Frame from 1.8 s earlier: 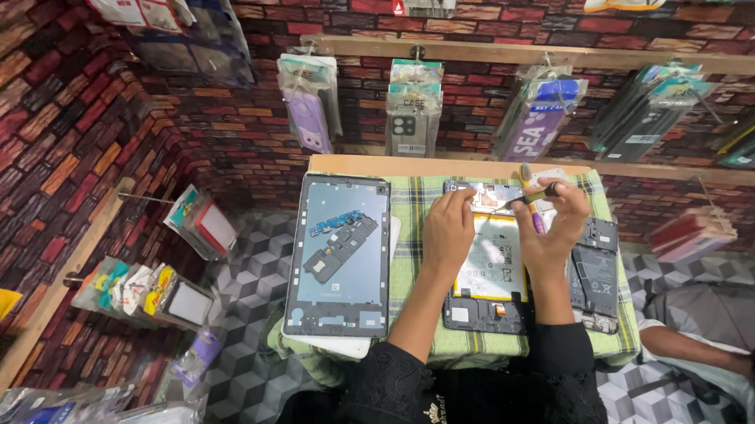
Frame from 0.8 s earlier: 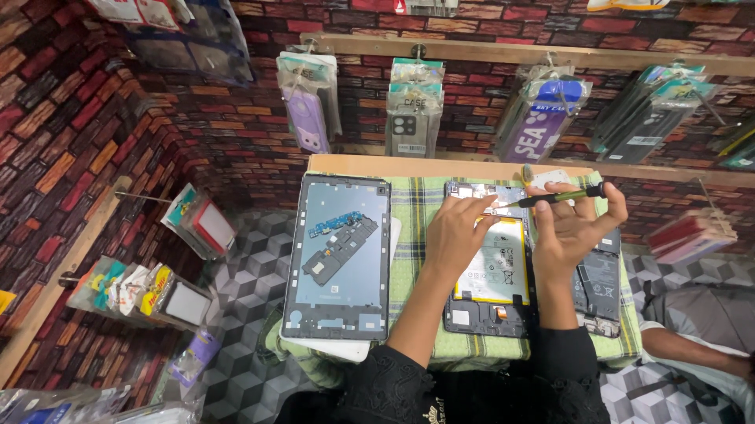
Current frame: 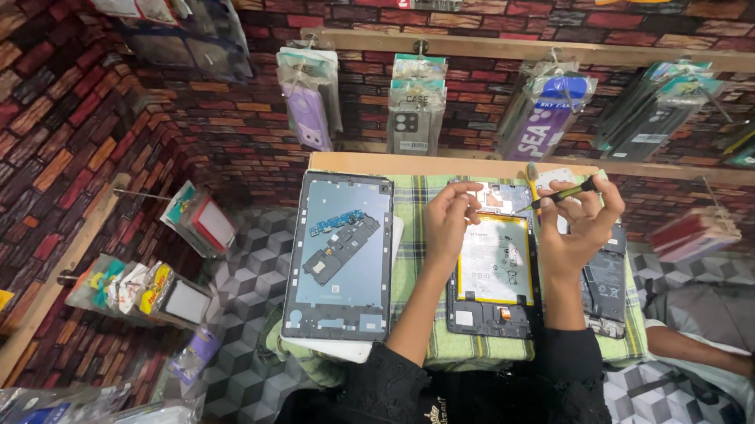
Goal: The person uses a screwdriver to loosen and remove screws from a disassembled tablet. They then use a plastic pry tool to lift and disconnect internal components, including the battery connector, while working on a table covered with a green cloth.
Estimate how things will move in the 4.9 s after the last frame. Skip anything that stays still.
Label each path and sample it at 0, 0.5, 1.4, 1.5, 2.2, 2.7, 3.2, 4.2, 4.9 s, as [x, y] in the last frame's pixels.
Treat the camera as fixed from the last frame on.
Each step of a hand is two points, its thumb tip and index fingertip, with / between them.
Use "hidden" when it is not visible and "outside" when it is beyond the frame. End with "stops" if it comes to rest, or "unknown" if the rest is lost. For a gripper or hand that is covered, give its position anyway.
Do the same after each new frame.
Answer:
left hand: [466, 200]/[481, 189] [482, 194]/[493, 201] [458, 228]/[475, 213] [419, 254]/[435, 236] [354, 256]/[369, 235] [486, 207]/[489, 194] [490, 208]/[490, 203] [497, 212]/[495, 204] [497, 213]/[496, 203]
right hand: [546, 200]/[593, 180] [537, 201]/[584, 177] [543, 206]/[596, 179] [539, 201]/[591, 178] [547, 198]/[595, 177] [545, 197]/[590, 178] [551, 201]/[592, 181] [541, 200]/[586, 182] [539, 200]/[577, 182]

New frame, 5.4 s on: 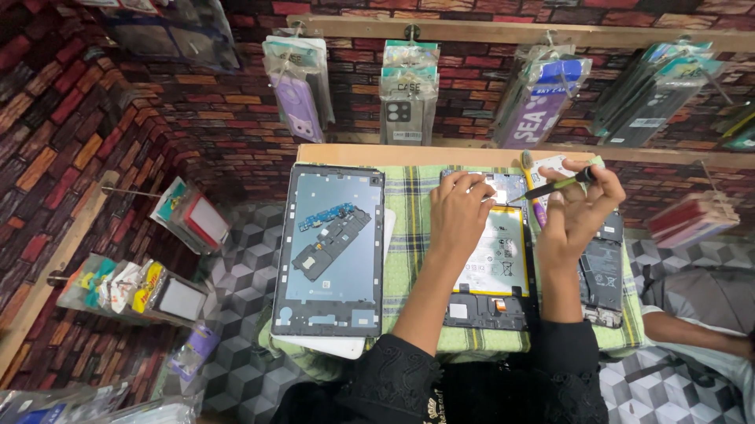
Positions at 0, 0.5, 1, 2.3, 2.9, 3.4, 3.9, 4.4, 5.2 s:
black and green precision screwdriver: [550, 187] [547, 185] [554, 185] [558, 173] [558, 172] [557, 171] [556, 166] [566, 164] [566, 169]
left hand: [493, 202]/[490, 193] [493, 202]/[490, 194] [502, 206]/[498, 190] [433, 240]/[439, 225] [349, 279]/[347, 261] [504, 203]/[507, 190] [463, 196]/[452, 176] stops
right hand: [554, 194]/[592, 172] [532, 188]/[577, 172] [545, 189]/[599, 175] [551, 175]/[595, 166] [549, 173]/[589, 163] [552, 176]/[589, 163] [551, 165]/[594, 144] [563, 165]/[604, 150] [560, 171]/[602, 162]

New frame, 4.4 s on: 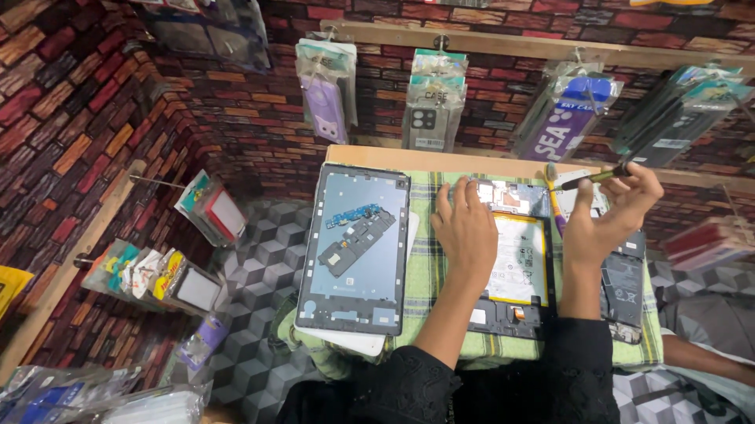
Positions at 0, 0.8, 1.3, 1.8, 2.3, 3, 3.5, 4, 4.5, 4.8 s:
black and green precision screwdriver: [586, 180] [586, 185] [583, 187] [583, 182] [585, 184] [568, 183] [553, 178] [542, 178] [533, 178] [533, 175]
left hand: [486, 207]/[472, 183] [481, 207]/[469, 185] [482, 206]/[471, 183] [482, 205]/[471, 183] [483, 206]/[470, 183] [511, 205]/[509, 191] [481, 195]/[482, 190] [482, 193]/[484, 186] [363, 270]/[366, 259] [375, 265]/[374, 253]
right hand: [583, 180]/[626, 168] [579, 186]/[624, 180] [582, 192]/[624, 179] [572, 186]/[623, 170] [580, 190]/[625, 172] [550, 190]/[620, 171] [537, 183]/[599, 165] [526, 183]/[574, 162] [519, 184]/[563, 165] [523, 181]/[566, 162]

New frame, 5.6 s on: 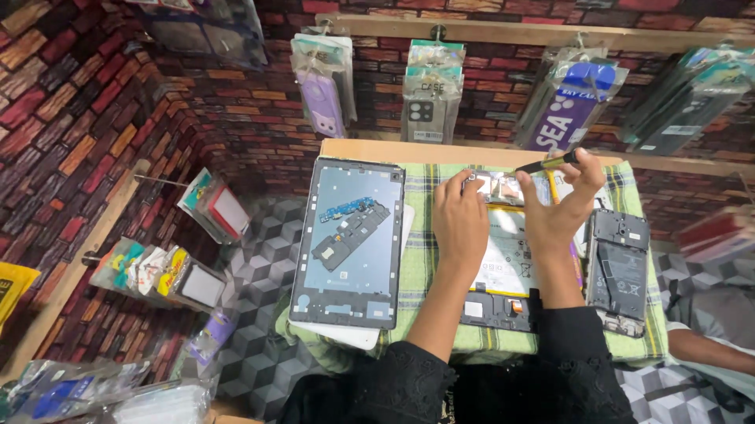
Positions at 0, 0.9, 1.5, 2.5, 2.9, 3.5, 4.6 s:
black and green precision screwdriver: [541, 165] [543, 168] [540, 170] [540, 171] [538, 171] [555, 175] [554, 172]
left hand: [480, 196]/[479, 183] [482, 192]/[482, 181] [482, 193]/[482, 181] [482, 194]/[482, 182] [483, 195]/[483, 183] [495, 189]/[494, 184] [482, 190]/[479, 171]
right hand: [524, 175]/[579, 157] [540, 171]/[580, 157] [543, 175]/[575, 160] [534, 178]/[573, 161] [527, 173]/[567, 162] [545, 177]/[609, 166] [548, 171]/[590, 160]

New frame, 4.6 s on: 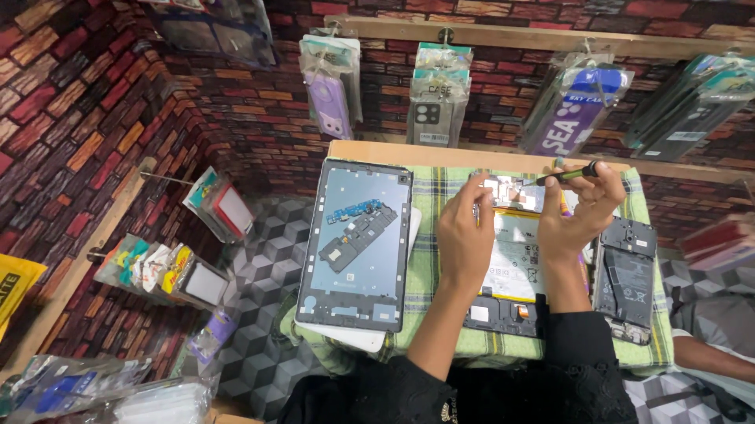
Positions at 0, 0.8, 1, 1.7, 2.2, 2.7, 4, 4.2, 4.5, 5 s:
black and green precision screwdriver: [559, 177] [556, 176] [555, 175] [557, 171] [563, 176] [559, 174] [539, 158] [553, 166] stops
left hand: [487, 193]/[484, 174] [366, 278]/[377, 266] [389, 275]/[399, 263] [479, 185]/[485, 176] [482, 184]/[489, 177] [477, 189]/[470, 152] [479, 196]/[474, 158] stops
right hand: [553, 175]/[596, 165] [548, 174]/[590, 162] [548, 176]/[590, 162] [547, 177]/[593, 161] [561, 178]/[600, 164] [546, 177]/[593, 160] [530, 161]/[558, 135] [550, 165]/[585, 140] [565, 175]/[599, 151] [547, 174]/[591, 150]

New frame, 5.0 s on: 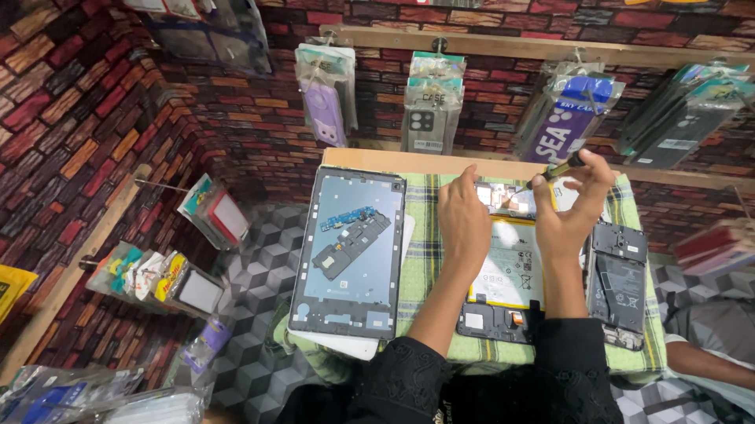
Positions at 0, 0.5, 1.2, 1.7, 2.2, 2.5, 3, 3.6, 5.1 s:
black and green precision screwdriver: [550, 174] [554, 178] [551, 176] [552, 178] [562, 174] [548, 175] [541, 175] [502, 181] [509, 185]
left hand: [473, 198]/[471, 167] [472, 198]/[470, 167] [473, 198]/[470, 168] [472, 196]/[469, 168] [495, 199]/[485, 170] [494, 195]/[495, 189] [471, 247]/[480, 231] [357, 262]/[366, 246] [456, 206]/[465, 183]
right hand: [540, 181]/[583, 157] [553, 186]/[593, 161] [544, 176]/[585, 156] [550, 182]/[590, 158] [545, 178]/[605, 161] [530, 183]/[594, 160] [523, 183]/[582, 161] [491, 188]/[528, 161] [504, 188]/[543, 168]

